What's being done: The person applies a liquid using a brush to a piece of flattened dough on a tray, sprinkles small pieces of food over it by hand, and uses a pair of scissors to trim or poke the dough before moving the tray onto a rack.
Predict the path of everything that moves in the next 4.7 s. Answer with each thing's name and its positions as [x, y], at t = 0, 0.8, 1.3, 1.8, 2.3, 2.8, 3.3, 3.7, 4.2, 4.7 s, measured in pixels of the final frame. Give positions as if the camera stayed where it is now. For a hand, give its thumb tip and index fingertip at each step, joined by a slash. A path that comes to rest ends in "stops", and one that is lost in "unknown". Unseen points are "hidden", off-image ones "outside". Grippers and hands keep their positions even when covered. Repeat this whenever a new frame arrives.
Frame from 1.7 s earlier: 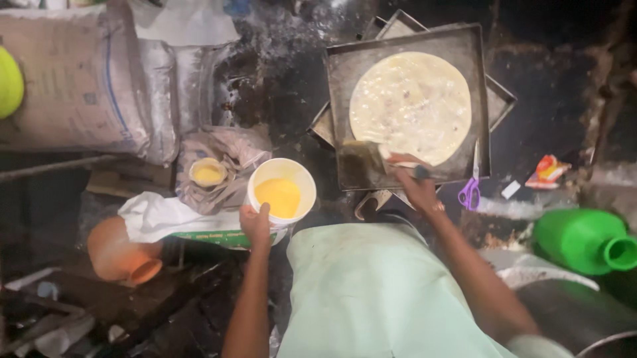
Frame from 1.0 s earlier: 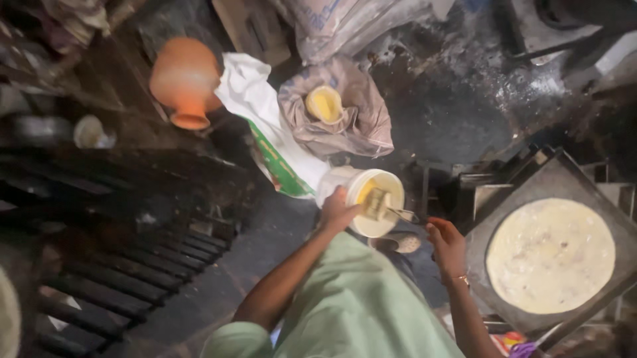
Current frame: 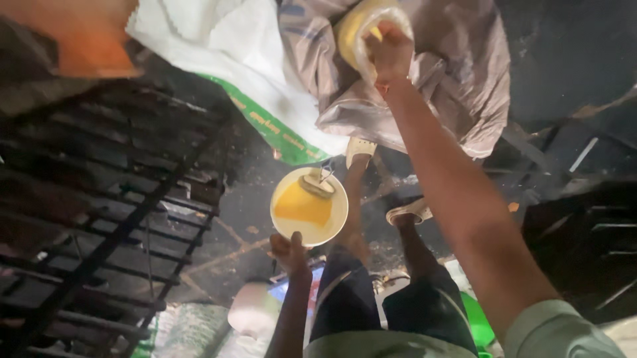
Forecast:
white plastic bucket of yellow liquid: [309, 207] [357, 211] [429, 282] [400, 285] [396, 237] [423, 221] [403, 237] [401, 267] [373, 281] [330, 255]
wide pastry brush: [318, 183] [383, 192] [465, 265] [429, 269] [428, 221] [459, 204] [436, 223] [434, 247] [404, 260] [349, 235]
left hand: [298, 234]/[290, 241] [342, 234]/[332, 220] [409, 296]/[388, 296] [386, 305]/[371, 294] [378, 256]/[361, 260] [399, 237]/[379, 241] [386, 255]/[376, 253] [380, 287]/[370, 286] [350, 300]/[343, 304] [314, 277]/[299, 275]
right hand: [369, 36]/[375, 28] outside outside outside outside outside outside outside outside outside/[615, 292]

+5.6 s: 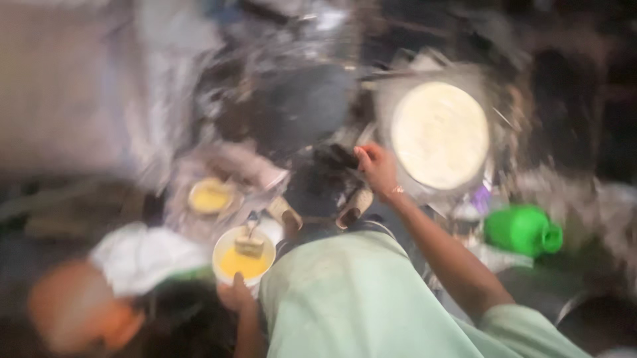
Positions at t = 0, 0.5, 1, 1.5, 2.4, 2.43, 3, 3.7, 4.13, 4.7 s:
white plastic bucket of yellow liquid: [244, 257] [281, 215] [311, 204] [299, 196] [282, 214] [282, 214] [296, 202] [299, 196] [288, 209] [283, 198]
wide pastry brush: [250, 242] [291, 192] [322, 185] [311, 178] [292, 197] [291, 196] [310, 187] [312, 180] [298, 193] [295, 184]
purple-handled scissors: [484, 192] [483, 184] [504, 193] [503, 169] [467, 83] [462, 84] [450, 148] [456, 127] [481, 102] [467, 116]
left hand: [238, 270]/[227, 280] [270, 225]/[269, 230] [299, 213]/[301, 219] [291, 205]/[287, 209] [277, 225]/[274, 231] [277, 226]/[274, 232] [290, 217]/[288, 219] [293, 210]/[289, 212] [283, 224]/[281, 230] [277, 212]/[275, 216]
right hand: [356, 151]/[356, 155] [493, 184]/[517, 180] [526, 189]/[520, 193] [520, 163]/[524, 161] [478, 73]/[479, 70] [470, 78]/[472, 74] [464, 145]/[465, 139] [476, 122]/[478, 117] [489, 93]/[493, 91] [482, 102]/[483, 103]

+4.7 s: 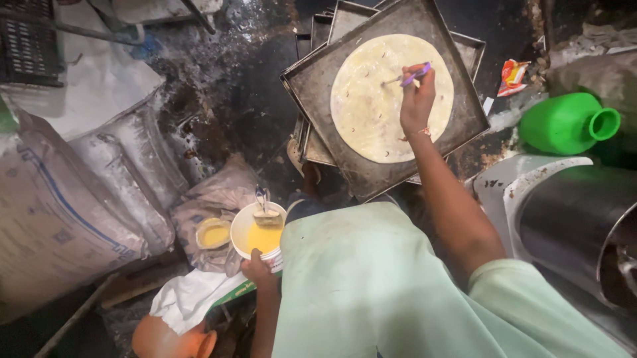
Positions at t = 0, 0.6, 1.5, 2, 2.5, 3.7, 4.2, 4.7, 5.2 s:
white plastic bucket of yellow liquid: [259, 233] [251, 213] [309, 295] [283, 283] [303, 314] [418, 332] outside outside outside
wide pastry brush: [266, 213] [258, 193] [310, 275] [280, 261] [299, 295] [398, 331] [390, 344] [382, 356] outside
purple-handled scissors: [410, 77] [439, 101] [487, 186] [439, 184] hidden hidden hidden hidden hidden
dark square baking tray with round flat dough: [388, 98] [388, 98] [388, 98] [388, 98] [392, 91] [296, 270] outside outside outside
left hand: [257, 249]/[257, 252] [246, 231]/[240, 235] [318, 308]/[314, 307] [285, 307]/[287, 305] [304, 328]/[308, 329] [424, 347]/[431, 340] outside outside outside
right hand: [408, 71]/[411, 70] [433, 94]/[438, 89] [516, 171]/[501, 178] [457, 172]/[461, 172] [420, 154]/[413, 146] [389, 275]/[376, 274] outside outside outside

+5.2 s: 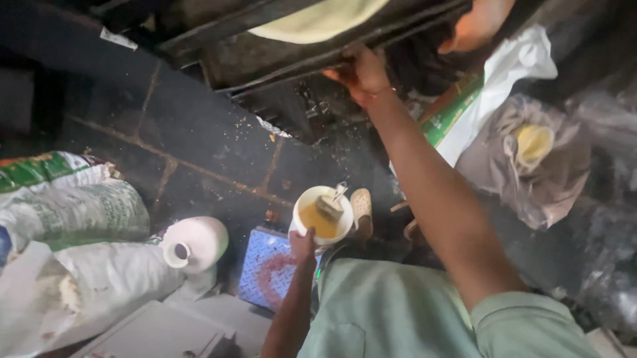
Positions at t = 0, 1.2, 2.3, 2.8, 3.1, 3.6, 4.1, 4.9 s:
white plastic bucket of yellow liquid: [322, 216] outside outside outside [618, 284] [596, 248] [583, 227] [594, 236]
wide pastry brush: [331, 204] outside outside outside outside outside outside outside
left hand: [313, 225]/[304, 230] [621, 298]/[622, 285] outside outside [622, 272]/[621, 259] [595, 237]/[590, 229] [579, 217]/[574, 209] [592, 227]/[585, 218]
right hand: [346, 42]/[339, 35] outside outside outside outside outside outside outside

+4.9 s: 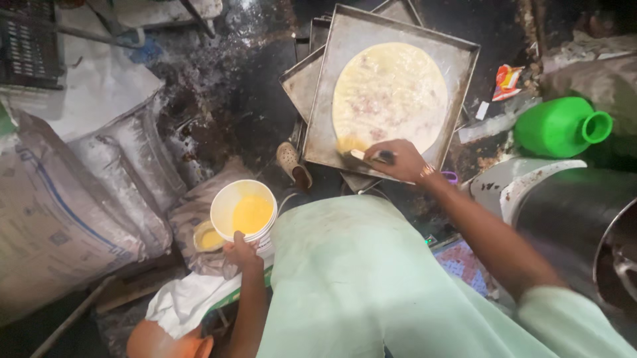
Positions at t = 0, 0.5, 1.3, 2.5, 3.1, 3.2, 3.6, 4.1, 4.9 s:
white plastic bucket of yellow liquid: [244, 214] [248, 216] [249, 221] [247, 211] [292, 211] [293, 219] [268, 264] [271, 302] [299, 289]
wide pastry brush: [360, 153] [415, 136] [395, 170] [366, 130] [315, 199] [306, 210] [271, 243] [268, 278] [290, 267]
left hand: [240, 232]/[239, 238] [242, 233]/[241, 239] [247, 239]/[245, 243] [239, 225]/[233, 233] [272, 232]/[267, 240] [275, 240]/[269, 248] [271, 276]/[267, 286] [283, 317]/[278, 326] [305, 308]/[299, 321]
right hand: [375, 166]/[372, 158] [407, 159]/[407, 147] [413, 173]/[408, 167] [378, 153]/[374, 142] [332, 197]/[325, 191] [317, 210]/[309, 203] [271, 222]/[269, 217] [212, 230]/[210, 229] [209, 235]/[204, 232]

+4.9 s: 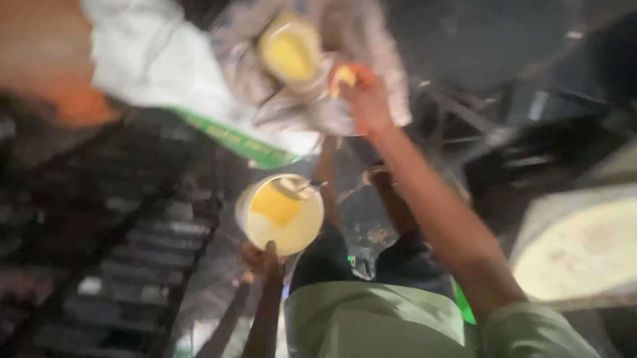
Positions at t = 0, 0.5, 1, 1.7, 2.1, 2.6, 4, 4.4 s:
white plastic bucket of yellow liquid: [282, 214] [336, 216] [368, 217] [383, 180] [379, 175] [359, 189] [245, 215] [255, 197]
wide pastry brush: [299, 188] [358, 198] [394, 200] [412, 172] [408, 165] [384, 181] [261, 195] [280, 186]
left hand: [269, 237]/[246, 237] [320, 230]/[305, 235] [349, 233]/[344, 238] [366, 195]/[354, 197] [358, 191]/[345, 188] [342, 208]/[332, 206] [229, 243]/[221, 245] [241, 216]/[240, 214]
right hand: [336, 85]/[336, 74] outside outside outside outside outside [353, 85]/[354, 78] [542, 259]/[521, 260]

